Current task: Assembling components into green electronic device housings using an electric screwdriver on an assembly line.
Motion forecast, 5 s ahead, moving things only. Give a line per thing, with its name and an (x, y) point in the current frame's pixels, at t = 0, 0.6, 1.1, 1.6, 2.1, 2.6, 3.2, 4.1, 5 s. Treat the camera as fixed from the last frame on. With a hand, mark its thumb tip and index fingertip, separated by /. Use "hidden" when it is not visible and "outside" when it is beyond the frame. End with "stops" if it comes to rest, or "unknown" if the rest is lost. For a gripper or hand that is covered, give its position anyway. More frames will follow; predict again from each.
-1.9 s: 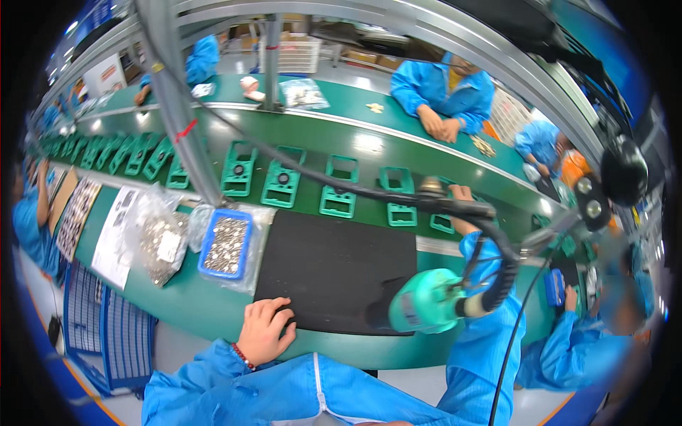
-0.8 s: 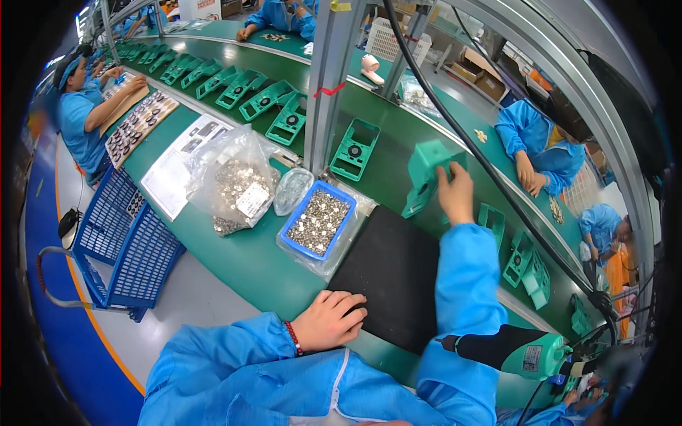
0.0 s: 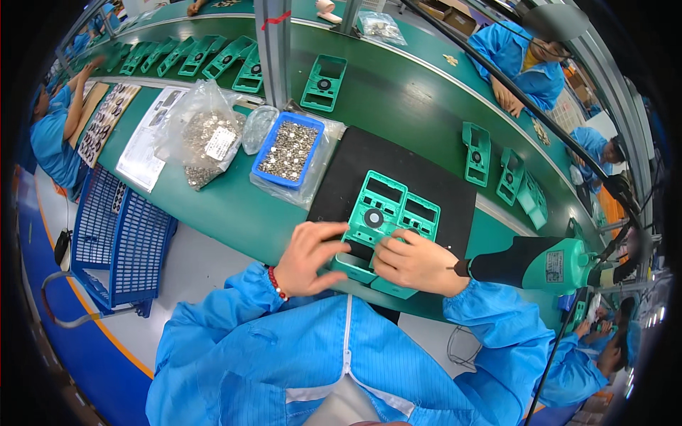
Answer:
green plastic device housing: (372, 222) (355, 246) (358, 243) stops
green plastic device housing: (411, 240) (397, 266) (399, 258) stops
green and black electric screwdriver: (533, 264) (533, 264) (533, 264) (533, 264) (528, 248) (497, 235) (461, 271) stops
left hand: (344, 269)/(347, 246) (339, 302)/(338, 292) (323, 272)/(335, 257) (289, 161)/(289, 154) (298, 155)/(295, 152) (377, 270)/(383, 258) (385, 282)/(382, 267) (384, 280)/(386, 261) (392, 288)/(399, 253)
right hand: (393, 266)/(382, 259) (382, 317)/(393, 310) (388, 305)/(398, 290) (459, 289)/(463, 280) (518, 280)/(530, 214) (506, 261)/(504, 184) (459, 292)/(453, 257) (422, 300)/(444, 258) (444, 277)/(449, 248)

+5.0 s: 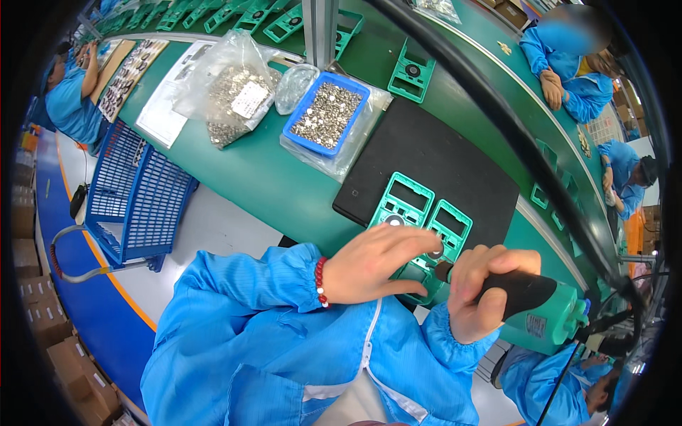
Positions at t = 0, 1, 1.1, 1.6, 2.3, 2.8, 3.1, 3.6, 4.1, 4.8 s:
green and black electric screwdriver: (518, 301) (487, 250) (492, 249) (488, 250) (494, 252) (525, 299) (518, 317) (512, 317) (510, 303) (508, 264)
left hand: (421, 284)/(437, 248) (358, 184)/(353, 172) (384, 251)/(384, 240) (411, 290)/(420, 279) (416, 286)/(429, 273) (420, 281)/(423, 269) (422, 285)/(422, 271) (423, 286)/(428, 275) (430, 288)/(442, 258) (417, 285)/(433, 257)
right hand: (492, 297)/(499, 259) (474, 243)/(474, 214) (473, 239)/(473, 214) (457, 239)/(464, 216) (452, 236)/(471, 220) (484, 290)/(514, 253) (475, 301)/(497, 280) (470, 305)/(495, 282) (467, 282)/(491, 263) (490, 238)/(497, 228)

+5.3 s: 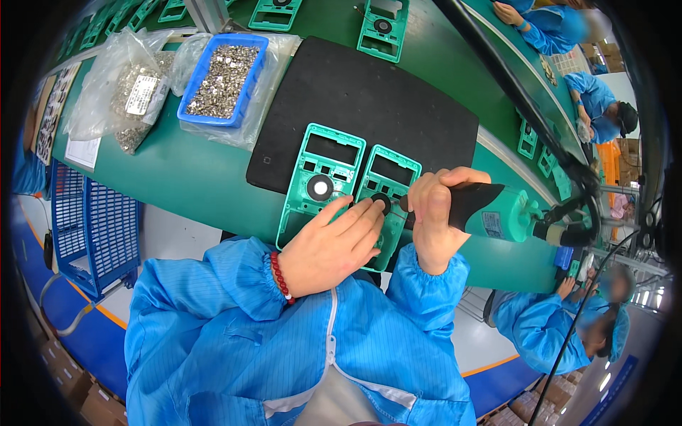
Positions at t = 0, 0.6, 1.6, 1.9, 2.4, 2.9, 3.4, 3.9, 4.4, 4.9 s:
green and black electric screwdriver: (476, 210) (478, 211) (470, 202) (468, 196) (519, 255) (511, 256) (518, 262) (476, 303) (484, 320) (488, 280)
left hand: (369, 252)/(382, 219) (369, 251)/(382, 218) (370, 249)/(382, 218) (372, 248)/(381, 217) (290, 148)/(306, 123) (227, 87)/(221, 84) (338, 215)/(348, 202) (365, 250)/(364, 238) (373, 263)/(368, 248) (369, 268)/(371, 238)
right hand: (425, 189)/(448, 175) (429, 188)/(451, 174) (413, 178)/(435, 170) (409, 177)/(432, 170) (507, 281)/(511, 200) (480, 248)/(512, 208) (474, 245)/(490, 196) (423, 295)/(458, 262) (417, 316)/(460, 288) (449, 251)/(469, 234)

